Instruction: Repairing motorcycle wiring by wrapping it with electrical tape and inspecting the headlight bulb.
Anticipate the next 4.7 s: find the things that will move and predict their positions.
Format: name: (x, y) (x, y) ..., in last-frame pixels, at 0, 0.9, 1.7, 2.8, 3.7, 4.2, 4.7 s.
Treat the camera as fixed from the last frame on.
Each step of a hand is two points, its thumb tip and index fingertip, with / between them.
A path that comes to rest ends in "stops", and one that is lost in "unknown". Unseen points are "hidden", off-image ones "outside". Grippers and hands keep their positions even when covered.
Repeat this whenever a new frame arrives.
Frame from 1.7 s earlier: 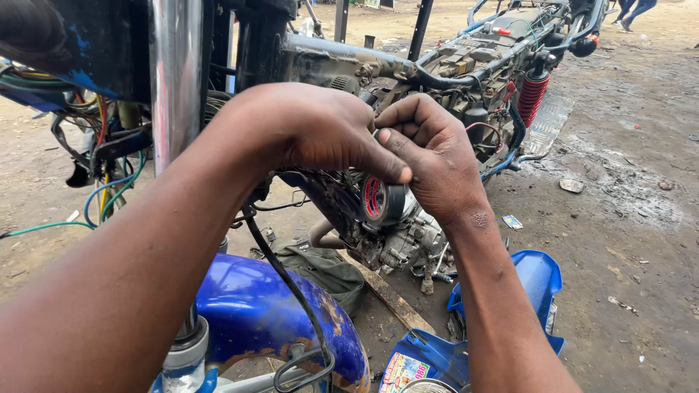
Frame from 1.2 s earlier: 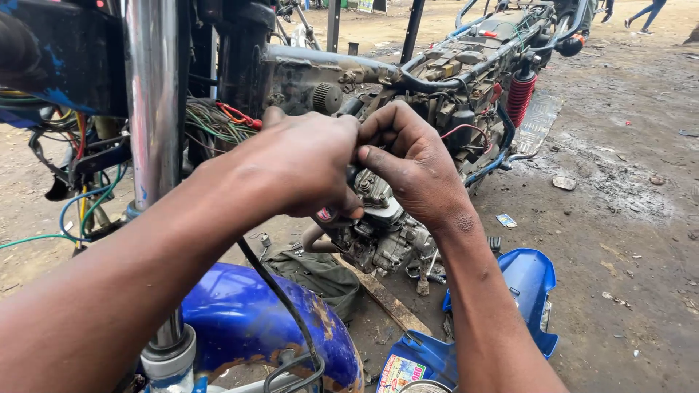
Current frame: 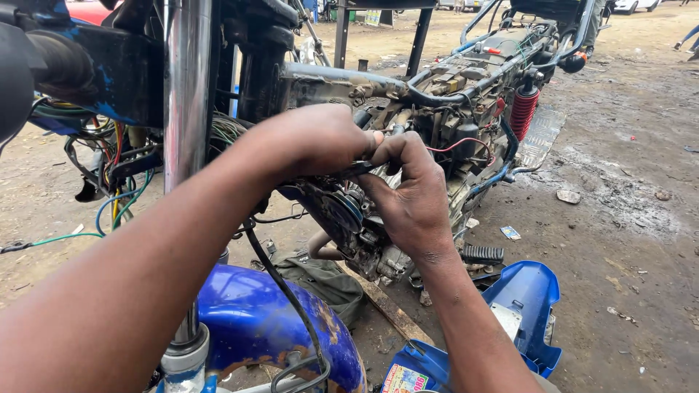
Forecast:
roll of black electrical tape: hidden hidden (347, 132) (350, 194) (343, 187) (333, 163) (337, 175)
bundle of multicoloured wires: (227, 132) (266, 154) (243, 140) (276, 150) (232, 145) (234, 150) (229, 137)
left hand: (365, 147)/(349, 152) (352, 225)/(383, 217) (346, 173)/(363, 121) (331, 178)/(333, 189) (324, 184)/(334, 153) (326, 199)/(334, 136) (363, 141)/(327, 131)
right hand: (358, 172)/(377, 165) (362, 176)/(357, 169) (362, 175)/(369, 141) (360, 170)/(363, 165) (341, 204)/(351, 157) (347, 185)/(337, 158) (352, 175)/(347, 160)

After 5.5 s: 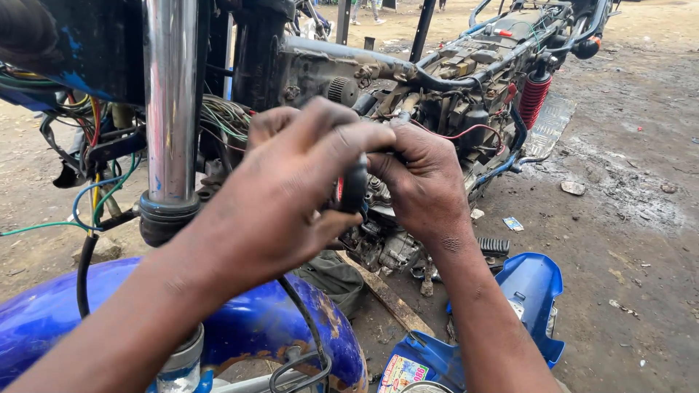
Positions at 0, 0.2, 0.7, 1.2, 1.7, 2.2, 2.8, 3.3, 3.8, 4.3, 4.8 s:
roll of black electrical tape: (351, 183) (359, 172) (376, 148) (367, 194) (354, 195) (360, 195) (357, 188) (335, 139) (337, 145) (322, 141) (319, 141)
bundle of multicoloured wires: (229, 120) (260, 131) (289, 133) (287, 142) (280, 145) (280, 146) (281, 142) (275, 143) (273, 149) (268, 150) (262, 151)
left hand: (345, 222)/(389, 134) (383, 231)/(388, 174) (340, 175)/(335, 187) (346, 174)/(321, 156) (326, 157)/(306, 142) (318, 156)/(302, 133) (320, 158)/(301, 130) (318, 159)/(304, 131) (321, 156)/(293, 147) (317, 169)/(290, 153) (310, 168)/(296, 159)
right hand: (356, 151)/(360, 156) (368, 154)/(359, 140) (393, 156)/(366, 134) (359, 161)/(362, 144) (357, 166)/(356, 150) (359, 203)/(349, 151) (360, 194)/(346, 148) (353, 176)/(349, 136) (361, 176)/(353, 145) (337, 177)/(348, 121) (325, 169)/(357, 148)

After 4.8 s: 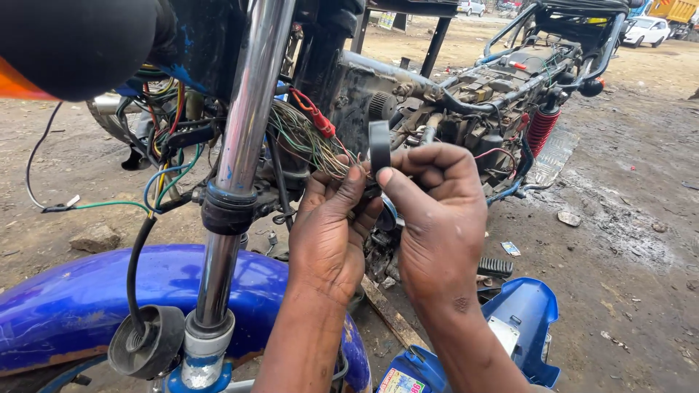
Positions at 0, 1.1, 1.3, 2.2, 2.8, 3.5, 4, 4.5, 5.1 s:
roll of black electrical tape: (379, 147) (377, 208) (377, 201) (371, 195) (369, 177) (365, 154) (370, 157) (374, 165) (373, 171)
left hand: (357, 172)/(342, 163) (374, 163)/(350, 149) (374, 158)/(350, 147) (370, 154)/(336, 128) (342, 165)/(325, 155) (355, 173)/(372, 161) (385, 177)/(372, 162) (378, 182)/(367, 165) (373, 194)/(370, 161)
right hand: (383, 173)/(415, 157) (362, 224)/(378, 208) (378, 214)/(376, 202) (379, 204)/(378, 179) (361, 190)/(384, 180) (386, 196)/(383, 172) (400, 156)/(390, 148) (375, 137)/(386, 151) (390, 146)/(380, 140)

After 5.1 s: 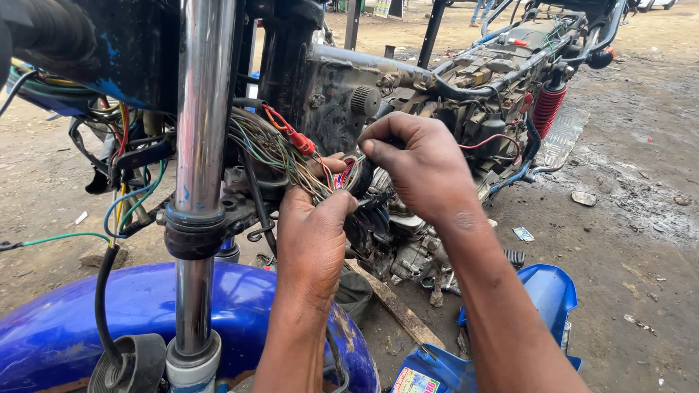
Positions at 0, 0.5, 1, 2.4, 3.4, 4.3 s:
roll of black electrical tape: (352, 176) (351, 176) hidden (385, 157) (382, 188) (336, 223)
bundle of multicoloured wires: (295, 168) (298, 168) (305, 170) (306, 159) (308, 162) (307, 165)
left hand: (351, 202)/(347, 166) (353, 196)/(363, 189) (357, 184)/(353, 163) (347, 194)/(342, 158) (346, 181)/(346, 170) (338, 188)/(330, 191)
right hand: (369, 147)/(358, 140) (350, 160)/(338, 163) (346, 156)/(344, 158) (371, 186)/(387, 129) (373, 225)/(383, 158) (350, 229)/(360, 192)

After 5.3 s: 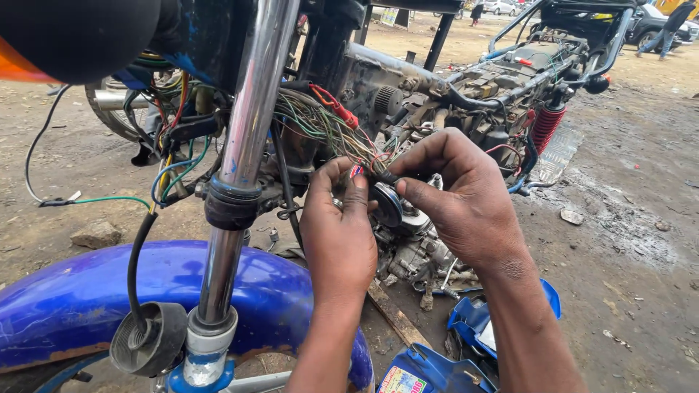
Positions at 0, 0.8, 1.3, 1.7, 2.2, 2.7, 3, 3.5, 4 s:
roll of black electrical tape: (356, 175) (385, 142) (393, 148) (393, 153) (377, 156) (380, 169) (388, 181) (370, 204) (361, 201)
bundle of multicoloured wires: (343, 140) (334, 143) (333, 148) (326, 151) (316, 151) (320, 152) (325, 153) (322, 147) (341, 157)
left hand: (357, 178)/(353, 165) (371, 159)/(361, 142) (370, 164)/(375, 153) (366, 167)/(365, 159) (355, 170)/(352, 159) (356, 167)/(353, 153) (357, 164)/(362, 157) (347, 162)/(362, 154) (402, 199)/(375, 155)
right hand: (395, 183)/(404, 166) (395, 170)/(408, 177) (388, 172)/(379, 160) (390, 164)/(397, 184) (375, 180)/(377, 177) (392, 176)/(394, 169) (394, 182)/(387, 177) (368, 242)/(367, 180) (390, 195)/(384, 162)

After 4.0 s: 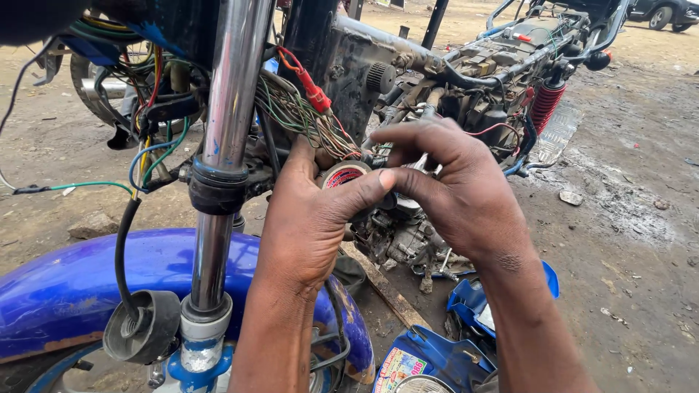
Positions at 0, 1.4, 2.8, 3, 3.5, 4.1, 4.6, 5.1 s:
roll of black electrical tape: (347, 179) (369, 125) (379, 146) (379, 133) (367, 156) (335, 168) (342, 157) (363, 124)
bundle of multicoloured wires: (325, 132) (327, 123) (310, 122) (324, 124) (326, 122) (326, 116) (325, 119) (320, 124)
left hand: (391, 175)/(362, 130) (346, 150)/(366, 134) (334, 134)/(352, 148) (334, 153)/(336, 139) (301, 154)/(343, 154) (365, 162)/(342, 143) (353, 167)/(331, 151) (338, 147)/(344, 134)
right hand: (379, 172)/(372, 137) (383, 145)/(392, 111) (386, 181)/(403, 120) (373, 160)/(410, 115) (362, 194)/(403, 133) (361, 158)/(368, 126) (362, 149)/(360, 141) (358, 167)/(368, 92)

